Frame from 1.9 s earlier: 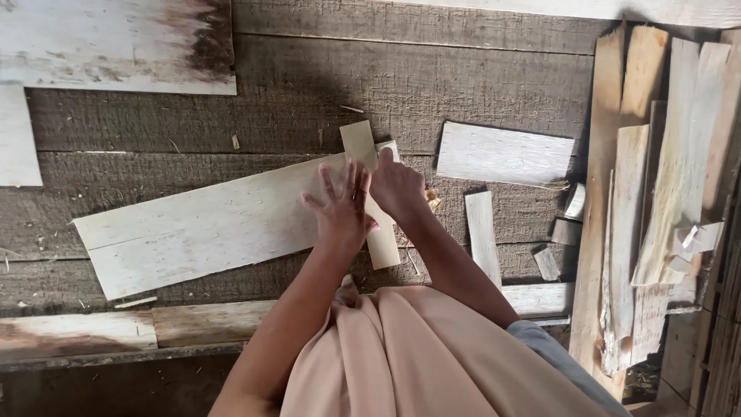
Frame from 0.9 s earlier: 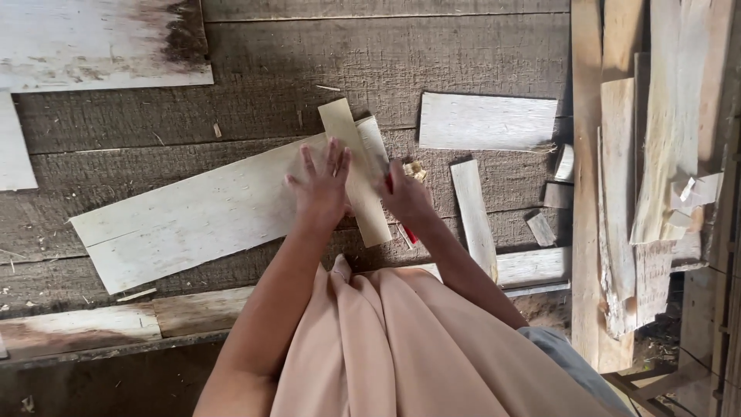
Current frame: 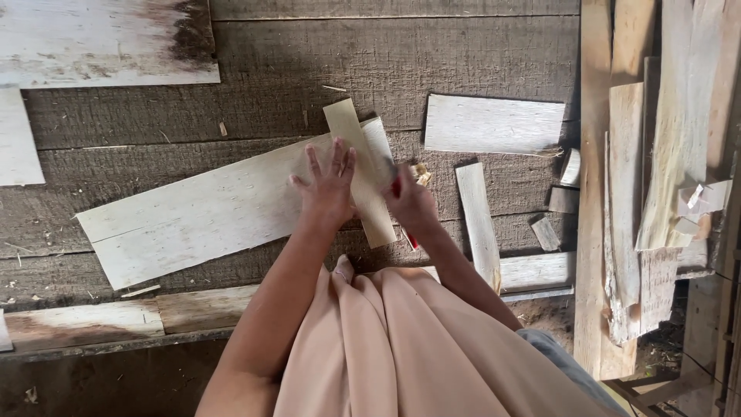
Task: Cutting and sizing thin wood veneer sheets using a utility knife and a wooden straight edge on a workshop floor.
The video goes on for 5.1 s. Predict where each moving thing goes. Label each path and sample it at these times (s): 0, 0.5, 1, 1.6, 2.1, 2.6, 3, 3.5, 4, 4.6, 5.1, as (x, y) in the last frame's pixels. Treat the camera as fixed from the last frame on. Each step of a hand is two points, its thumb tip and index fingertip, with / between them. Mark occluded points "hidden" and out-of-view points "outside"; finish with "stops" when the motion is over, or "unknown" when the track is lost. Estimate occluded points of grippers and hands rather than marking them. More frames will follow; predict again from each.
red utility knife: (402, 208) (398, 187) hidden hidden (393, 217) (394, 229) (396, 223) (398, 216) (398, 220) (398, 225) (404, 245)
right hand: (383, 183)/(392, 180) (387, 149)/(389, 150) (365, 151)/(371, 149) (361, 159)/(372, 157) (379, 193)/(381, 189) (388, 216)/(393, 213) (393, 228)/(398, 221) (383, 189)/(393, 192) (364, 157)/(371, 154) (378, 202)/(387, 196) (392, 229)/(397, 222)

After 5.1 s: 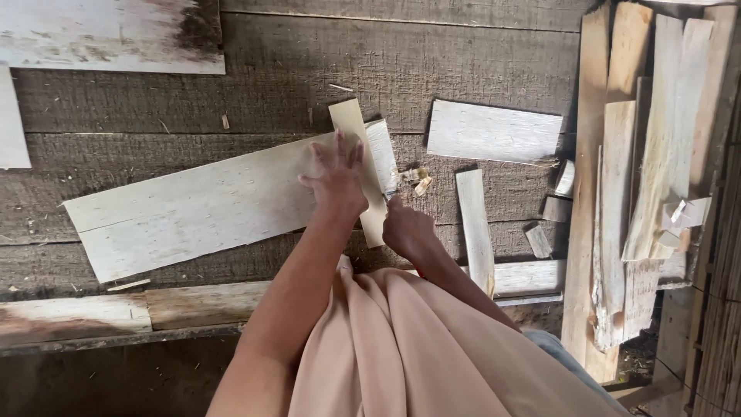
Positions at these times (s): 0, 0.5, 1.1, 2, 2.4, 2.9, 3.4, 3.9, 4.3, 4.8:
red utility knife: (404, 236) (403, 229) (392, 184) (399, 229) (399, 219) hidden hidden hidden hidden hidden
right hand: (393, 219)/(397, 213) (398, 224)/(402, 221) (375, 160)/(383, 160) (381, 205)/(386, 203) (384, 193)/(389, 190) (385, 218)/(389, 214) stops

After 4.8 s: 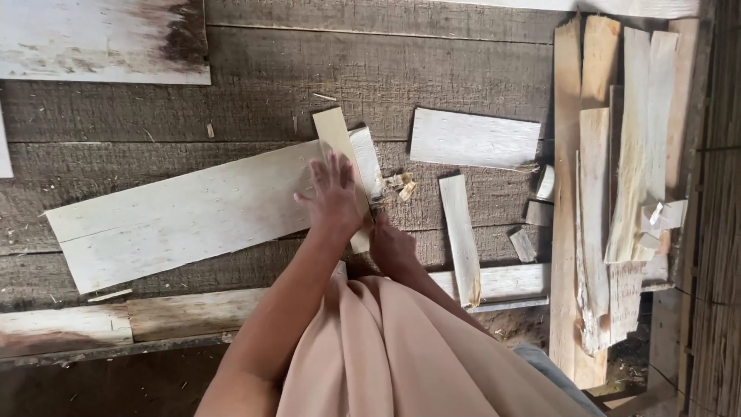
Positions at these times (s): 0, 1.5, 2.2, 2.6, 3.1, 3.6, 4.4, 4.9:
long wide pale veneer sheet: (211, 213) (211, 213) (211, 213) (211, 213) (211, 213) (211, 213) (215, 210) (207, 196)
wooden straight edge: (345, 180) (348, 177) (347, 182) (348, 185) (351, 183) (353, 185) (443, 167) (443, 167)
red utility knife: hidden (401, 230) hidden hidden (435, 233) (464, 216) stops
small white veneer offcut: hidden hidden (372, 158) (372, 158) (372, 158) (395, 152) (488, 175) (488, 175)
left hand: (349, 218)/(350, 166) (345, 216)/(348, 161) (344, 216)/(343, 162) (345, 216)/(344, 164) (353, 219)/(347, 161) (363, 221)/(348, 164) (344, 213)/(342, 174) (338, 204)/(337, 166)
right hand: (376, 232)/(381, 228) (384, 204)/(391, 207) (350, 154)/(358, 153) (363, 194)/(370, 191) (393, 193)/(408, 184) (401, 166)/(405, 169) (367, 156)/(369, 142) (414, 171)/(434, 167)

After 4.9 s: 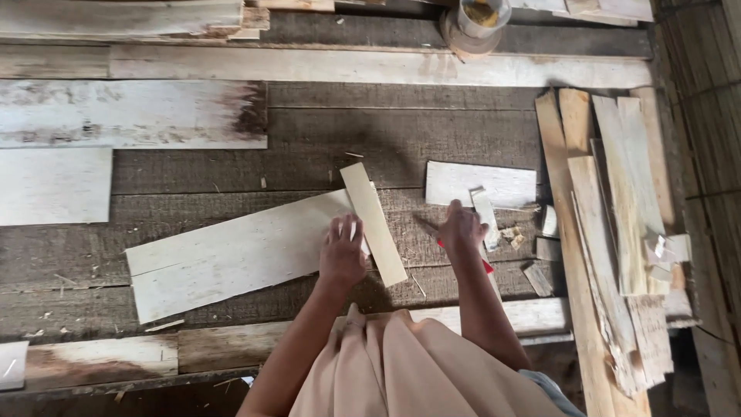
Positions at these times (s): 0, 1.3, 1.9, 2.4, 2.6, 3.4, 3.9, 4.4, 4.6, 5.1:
long wide pale veneer sheet: (251, 253) (257, 246) (277, 230) (280, 196) (268, 198) (258, 190) (251, 184) stops
left hand: (362, 255)/(360, 222) (342, 259)/(338, 255) (324, 258)/(319, 259) (278, 239)/(277, 242) (278, 240)/(264, 228) (273, 227)/(244, 192) (271, 220)/(241, 186) (274, 220)/(242, 186) (274, 220)/(243, 186) (260, 203)/(237, 180)
right hand: (427, 223)/(444, 218) (375, 216)/(383, 218) (401, 194)/(403, 187) (409, 192)/(411, 186) (379, 188)/(393, 175) (269, 159)/(275, 155) (268, 155)/(273, 152) stops

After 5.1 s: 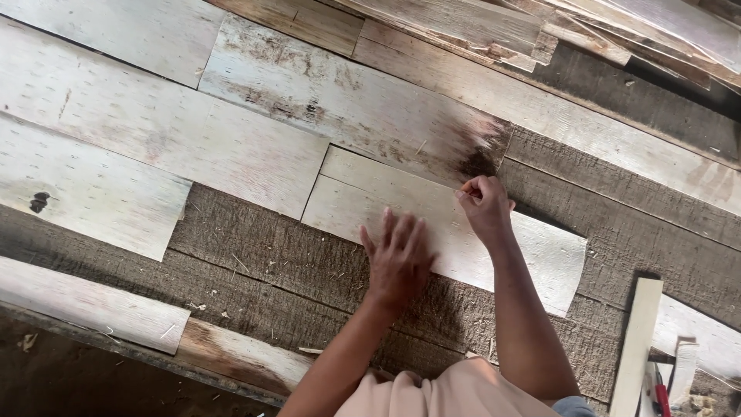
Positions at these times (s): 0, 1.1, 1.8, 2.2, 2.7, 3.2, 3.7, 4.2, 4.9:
left hand: (440, 254)/(424, 219) (415, 201)/(402, 168) (413, 201)/(396, 169) (419, 207)/(410, 177) (465, 238)/(457, 205) (464, 243)/(451, 196) stops
right hand: (457, 194)/(464, 192) (461, 214)/(476, 205) (462, 237)/(483, 210) (466, 241)/(494, 215) (482, 238)/(499, 216) (500, 236)/(524, 218) stops

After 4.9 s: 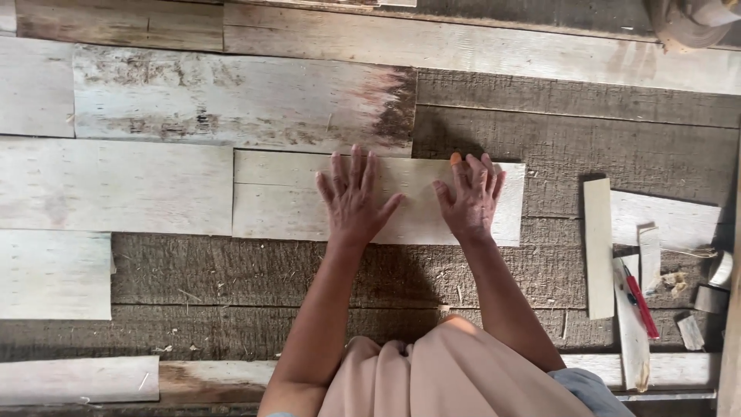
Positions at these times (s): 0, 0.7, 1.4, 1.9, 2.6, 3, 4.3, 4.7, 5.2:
long wide pale veneer sheet: (377, 199) (377, 203) (356, 176) stops
wooden straight edge: (599, 248) (599, 248) (599, 248) (598, 227) (613, 252) (612, 248) (644, 245) (656, 246) (656, 246)
red utility knife: (639, 301) (639, 301) (639, 301) (687, 279) outside outside outside (717, 285) (623, 230)
narrow veneer strip with frayed end: (632, 323) (632, 323) (632, 323) (632, 323) (642, 254) (659, 243) outside outside outside
short white rectangular veneer piece: (660, 222) (660, 222) (660, 222) (660, 222) (660, 222) (660, 222) (719, 198) (734, 271) outside
left hand: (400, 198)/(371, 155) (403, 199)/(382, 159) (520, 273)/(528, 256) (585, 279)/(589, 259) (585, 277)/(590, 262) (568, 251)/(564, 223) (587, 251)/(592, 237) (616, 270)/(626, 257) (665, 275)/(671, 262)
right hand: (435, 181)/(453, 156) (441, 183)/(459, 152) (562, 247)/(574, 232) (641, 278)/(655, 266) (595, 250)/(622, 237) (623, 241)/(624, 234) outside outside outside

